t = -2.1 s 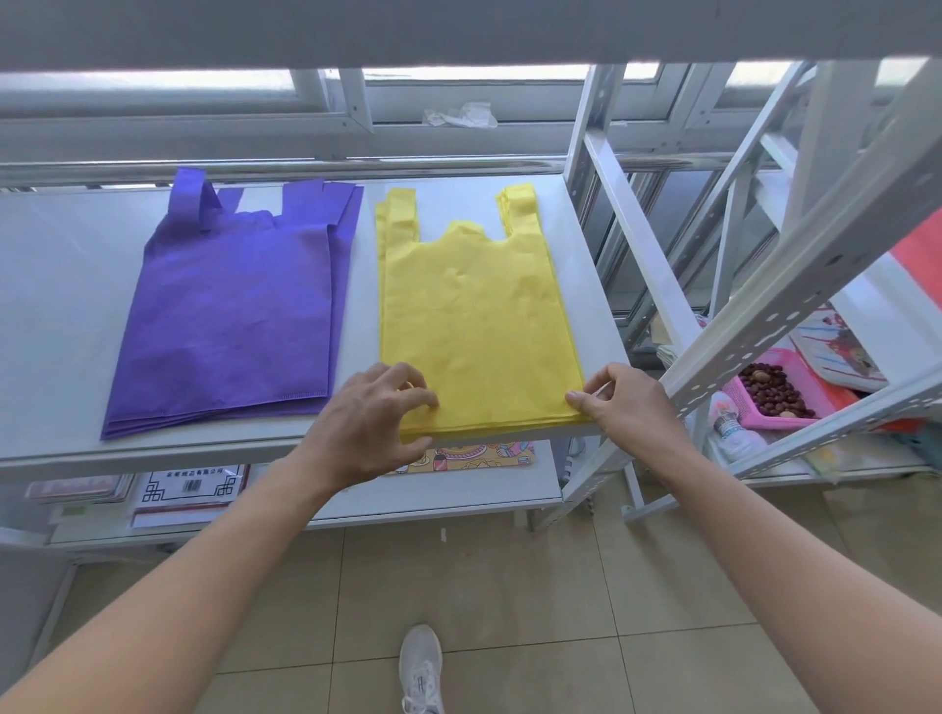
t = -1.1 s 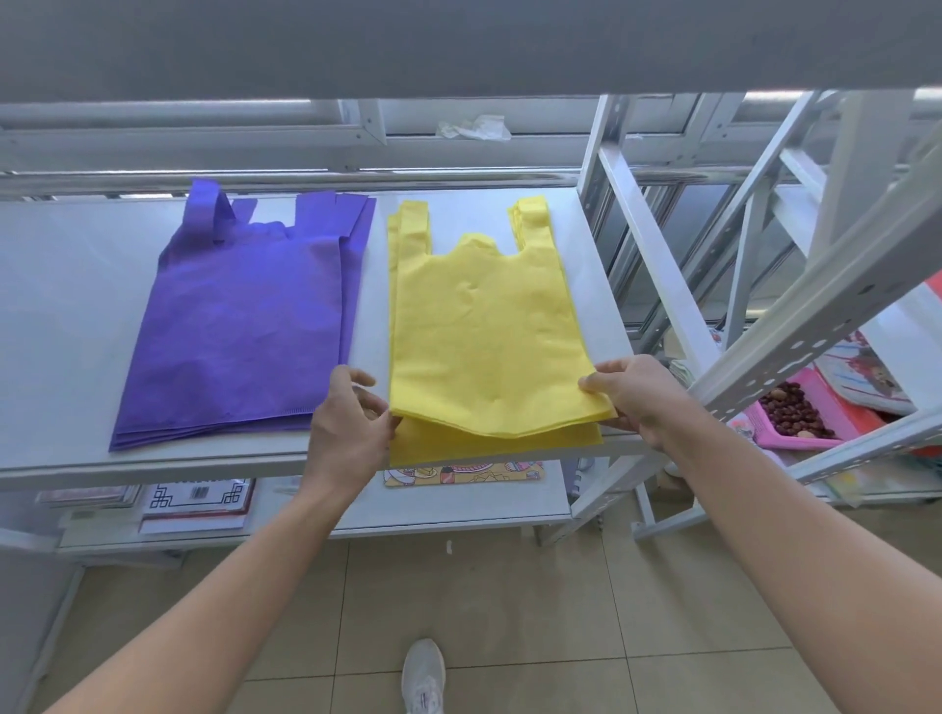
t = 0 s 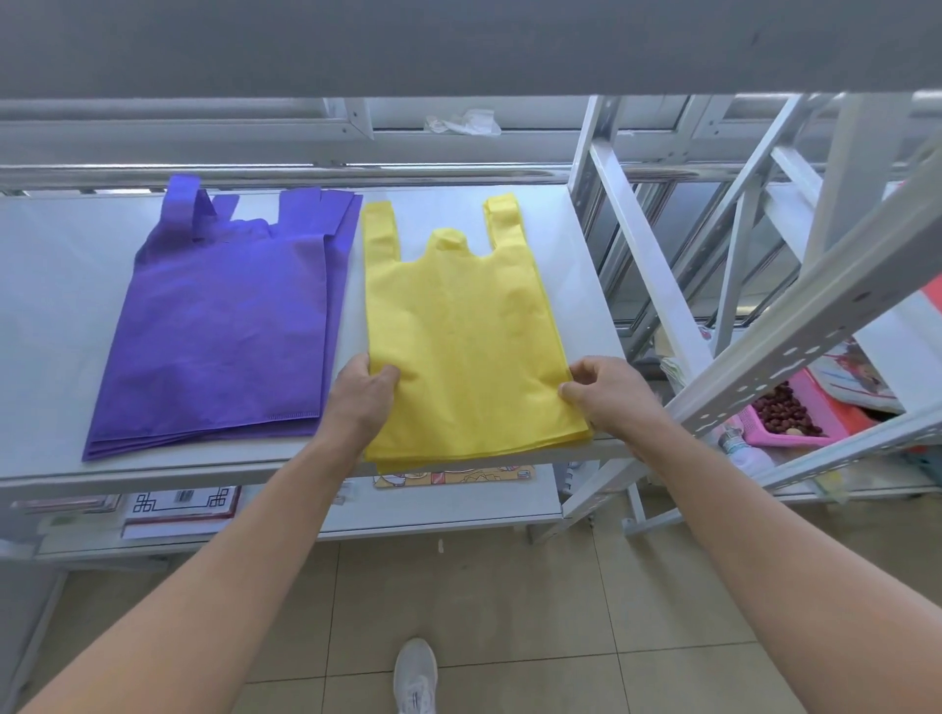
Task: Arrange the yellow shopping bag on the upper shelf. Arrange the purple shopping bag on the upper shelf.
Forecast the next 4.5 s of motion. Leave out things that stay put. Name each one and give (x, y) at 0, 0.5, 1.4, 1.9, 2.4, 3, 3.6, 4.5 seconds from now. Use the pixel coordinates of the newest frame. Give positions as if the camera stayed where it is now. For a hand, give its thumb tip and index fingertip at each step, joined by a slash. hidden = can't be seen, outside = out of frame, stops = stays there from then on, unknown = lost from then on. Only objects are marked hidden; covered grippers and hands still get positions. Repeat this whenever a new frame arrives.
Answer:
stack of yellow shopping bags: (464, 339) (464, 340) (483, 390) (479, 380) (485, 364) (474, 349) (492, 317) (501, 310)
left hand: (391, 367)/(401, 366) (426, 388)/(388, 388) (403, 238)/(416, 247) (418, 211)/(413, 205) (424, 196)/(429, 207) (380, 351)/(387, 365) (398, 348)/(402, 360) (161, 408)/(167, 397)
right hand: (566, 382)/(559, 381) (541, 390)/(573, 391) (504, 235)/(508, 239) (509, 208)/(486, 201) (508, 191)/(493, 196) (556, 334)/(569, 345) (596, 359)/(577, 355) (365, 382)/(385, 330)

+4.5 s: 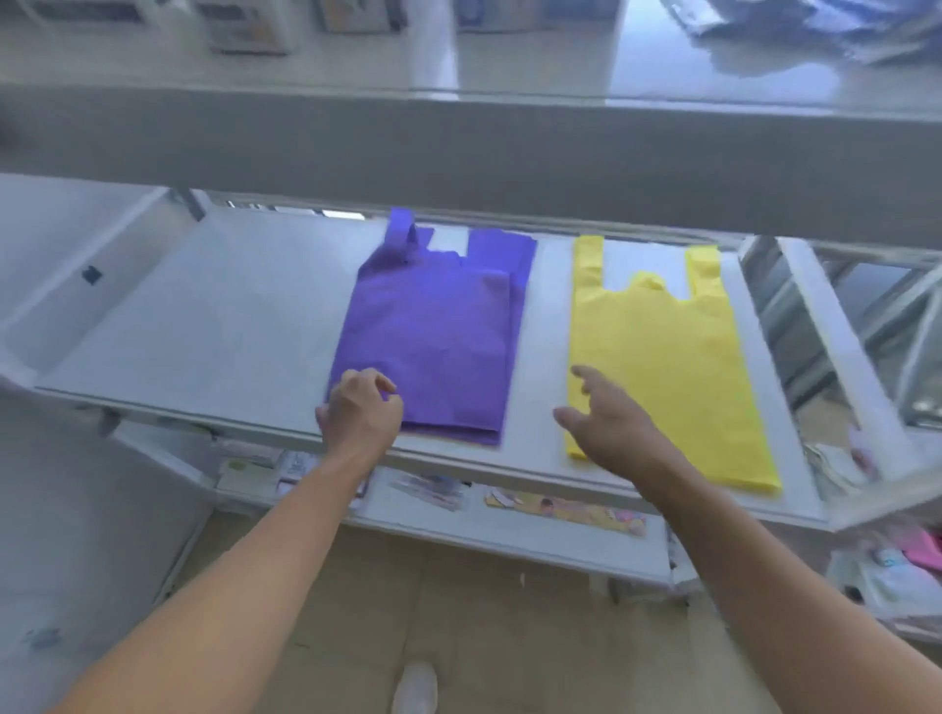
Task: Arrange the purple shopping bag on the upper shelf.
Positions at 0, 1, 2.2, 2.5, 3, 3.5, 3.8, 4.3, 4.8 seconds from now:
stack of purple shopping bags: (437, 342) (420, 397) (439, 407) (437, 401) (431, 399) (439, 413) (446, 416) (445, 415) (440, 402)
left hand: (388, 394)/(390, 387) (353, 427)/(324, 398) (407, 286)/(397, 289) (389, 264)/(402, 269) (403, 263)/(398, 264) (411, 263)/(427, 266) (386, 267)/(383, 260) (425, 291)/(402, 283) (368, 265)/(375, 262)
right hand: (560, 407)/(575, 366) (482, 463)/(521, 428) (494, 295)/(505, 299) (474, 296)/(483, 295) (491, 281)/(481, 282) (509, 292)/(494, 286) (521, 298)/(513, 297) (512, 315)/(514, 314) (491, 274)/(484, 277)

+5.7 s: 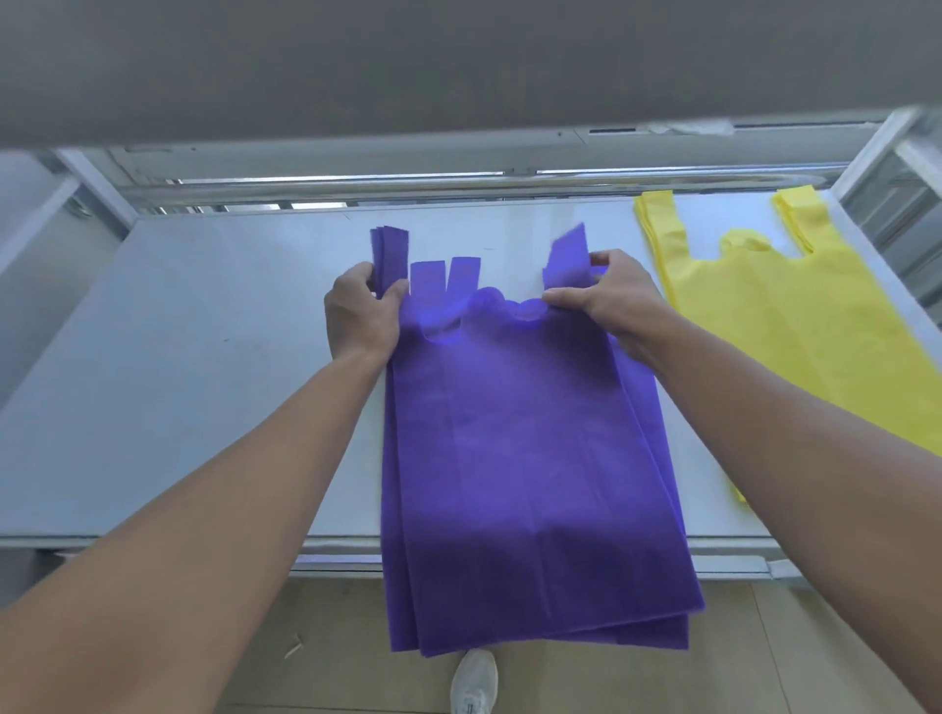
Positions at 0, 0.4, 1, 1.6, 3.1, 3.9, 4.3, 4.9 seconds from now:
stack of purple shopping bags: (525, 456) (540, 444) (537, 462) (530, 452) (527, 475) (497, 387) (498, 394) (500, 403)
left hand: (399, 281)/(387, 296) (438, 229)/(442, 237) (458, 299)/(443, 283) (420, 272)/(404, 237) (406, 585)/(420, 584) (377, 503)/(377, 498) (466, 536)/(465, 522) (456, 507)/(468, 496)
right hand: (536, 295)/(576, 265) (629, 282)/(631, 251) (607, 313)/(653, 306) (617, 280)/(624, 253) (659, 634)/(646, 608) (629, 534)/(622, 520) (639, 543)/(646, 485) (629, 519)/(598, 492)

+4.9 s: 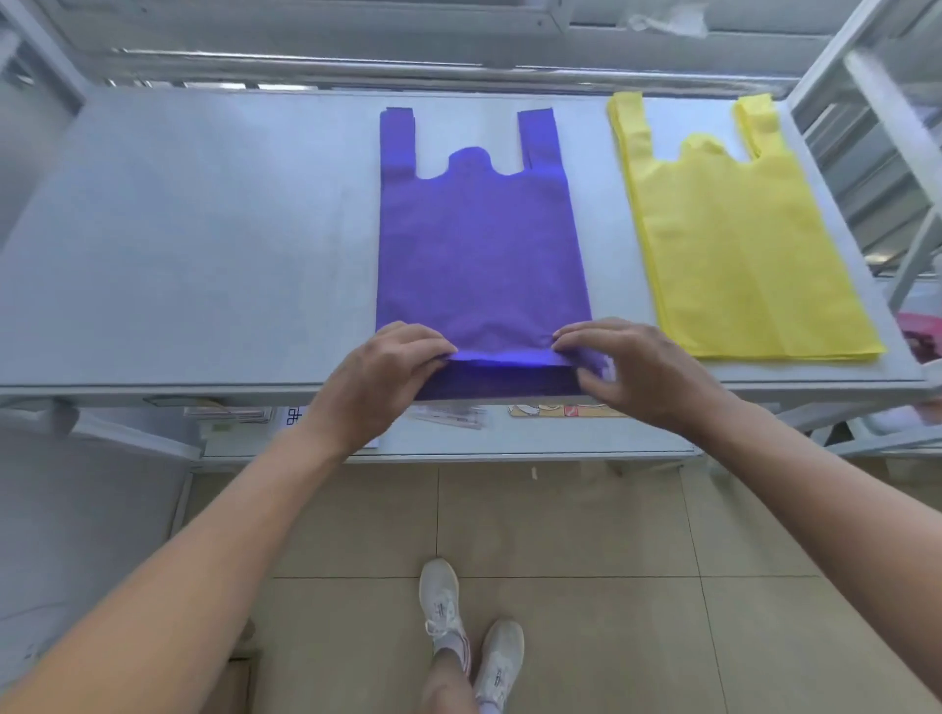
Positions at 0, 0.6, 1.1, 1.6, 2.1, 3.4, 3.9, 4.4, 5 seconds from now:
left hand: (440, 356)/(449, 350) (421, 346)/(424, 338) (414, 336)/(419, 330) (410, 373)/(421, 365) (389, 370)/(400, 362) (564, 389)/(535, 372) (541, 372)/(540, 366) (534, 376)/(538, 361) (534, 394)/(526, 372)
right hand: (581, 367)/(558, 347) (583, 332)/(585, 326) (587, 307)/(585, 309) (597, 366)/(589, 353) (599, 372)/(587, 357) (608, 395)/(592, 373) (602, 372)/(586, 360) (600, 326)/(616, 323) (595, 354)/(589, 336)

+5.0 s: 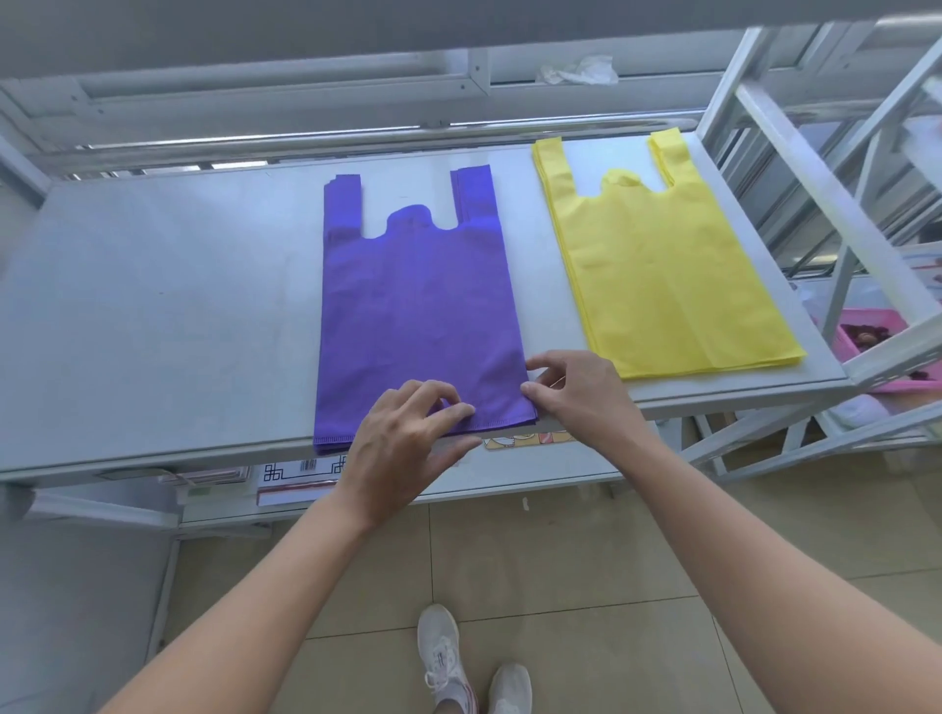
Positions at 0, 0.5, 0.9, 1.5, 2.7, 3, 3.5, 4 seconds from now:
stack of purple shopping bags: (421, 324) (419, 325) (419, 359) (431, 363) (437, 332) (434, 330) (418, 322) (406, 299)
left hand: (471, 430)/(462, 409) (367, 386)/(331, 382) (377, 425)/(377, 413) (349, 246)/(357, 257) (343, 201)/(346, 202) (336, 266)/(320, 254) (317, 370)/(330, 376) (321, 335)/(315, 325)
right hand: (527, 386)/(522, 368) (486, 370)/(524, 353) (491, 396)/(494, 389) (435, 223)/(462, 232) (447, 162)/(446, 177) (466, 210)/(515, 189) (505, 354)/(528, 321) (491, 326)/(506, 300)

